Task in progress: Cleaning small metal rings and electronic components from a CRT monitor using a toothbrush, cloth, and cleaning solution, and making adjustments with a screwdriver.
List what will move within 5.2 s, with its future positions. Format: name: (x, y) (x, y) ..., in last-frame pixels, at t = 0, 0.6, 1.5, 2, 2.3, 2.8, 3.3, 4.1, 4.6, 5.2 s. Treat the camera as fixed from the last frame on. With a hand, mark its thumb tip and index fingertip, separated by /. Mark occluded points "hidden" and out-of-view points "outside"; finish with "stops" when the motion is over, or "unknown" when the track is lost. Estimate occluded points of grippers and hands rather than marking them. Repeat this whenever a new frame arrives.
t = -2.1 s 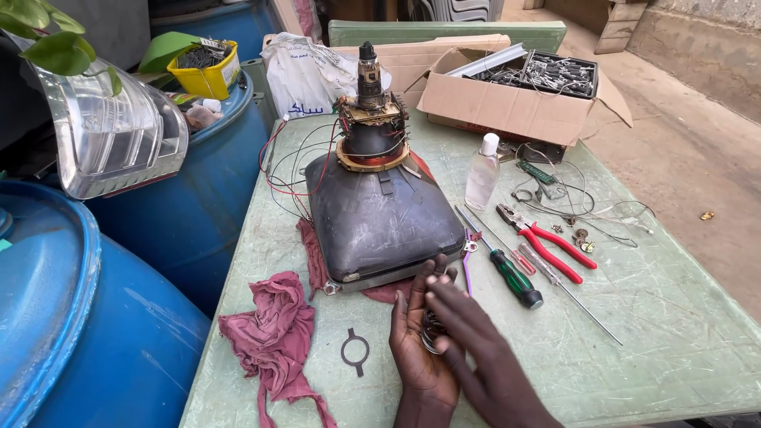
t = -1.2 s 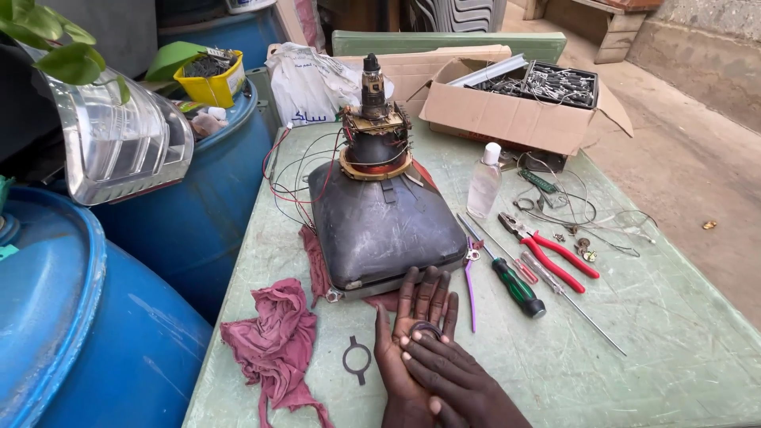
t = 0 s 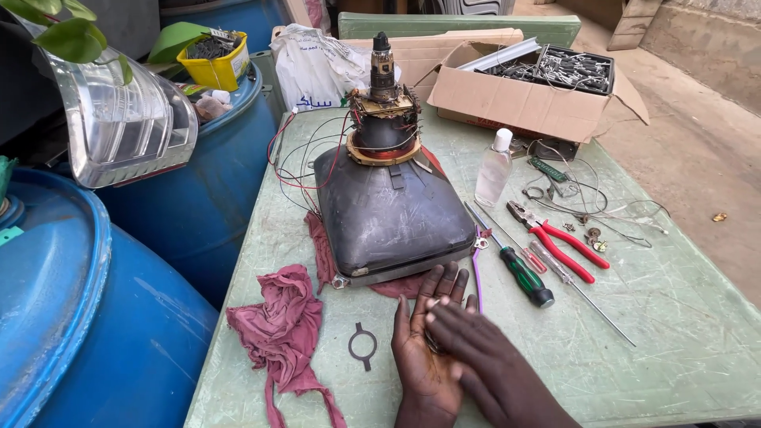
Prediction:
bunch of small metal rings: (433, 334) (431, 344) (434, 324) (431, 319) (430, 323) (416, 326) (420, 327) (407, 339) (404, 343) (367, 343)
pair of black rings: hidden hidden hidden (470, 381) (470, 381) (470, 381) (470, 381) (463, 367) hidden hidden
left hand: (404, 298)/(439, 268) (400, 293)/(433, 264) (408, 305)/(442, 275) (406, 299)/(425, 274) (401, 296)/(420, 271) (392, 295)/(418, 263) (406, 302)/(422, 273) (391, 311)/(404, 293) (379, 317)/(399, 296) (336, 325)/(355, 300)
right hand: (448, 376)/(422, 327) (451, 357)/(426, 323) (444, 316)/(433, 295) (435, 306)/(423, 280) (453, 289)/(442, 270) (440, 368)/(411, 334) (451, 355)/(424, 316) (464, 380)/(463, 372) (454, 339)/(454, 336) (389, 340)/(381, 314)

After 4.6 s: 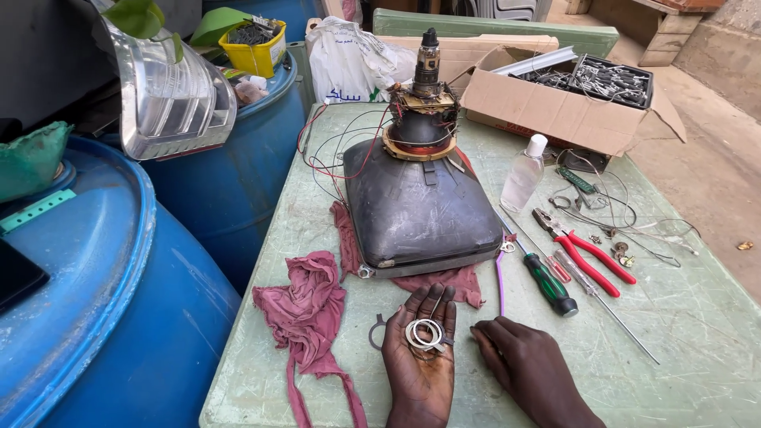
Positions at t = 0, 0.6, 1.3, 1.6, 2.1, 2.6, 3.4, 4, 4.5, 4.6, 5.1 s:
bunch of small metal rings: (426, 335) (389, 333) (358, 327) (399, 338) (401, 341) (409, 338) (425, 320) (430, 332) (439, 337) (440, 338) (447, 339)
dark ring with two tabs: (380, 335) (395, 331) (413, 326) hidden hidden hidden hidden hidden hidden hidden hidden
left hand: (403, 308)/(424, 289) (360, 312)/(380, 290) (325, 304)/(352, 278) (380, 309)/(409, 289) (379, 313)/(401, 299) (387, 313)/(414, 296) (402, 299)/(432, 278) (408, 305)/(435, 284) (416, 311)/(440, 295) (415, 310)/(436, 297) (411, 304)/(435, 274)
right hand: (475, 337)/(475, 334) (418, 329)/(410, 303) (407, 318)/(413, 319) (409, 345)/(398, 326) (409, 377)/(398, 349) (409, 352)/(400, 329) (439, 362)/(415, 320) (436, 359)/(425, 323) (446, 322)/(429, 302) (445, 322)/(427, 302) (432, 333)/(409, 293)

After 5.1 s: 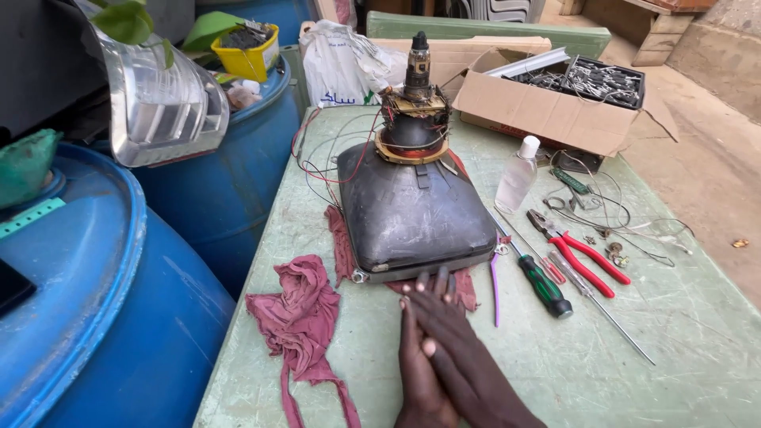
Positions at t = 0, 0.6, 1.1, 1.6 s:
left hand: (408, 306)/(432, 276) (428, 303)/(447, 285) (426, 296)/(462, 268) (416, 298)/(449, 269)
right hand: (429, 336)/(406, 296) (470, 302)/(461, 254) (457, 294)/(450, 248) (471, 283)/(459, 251)

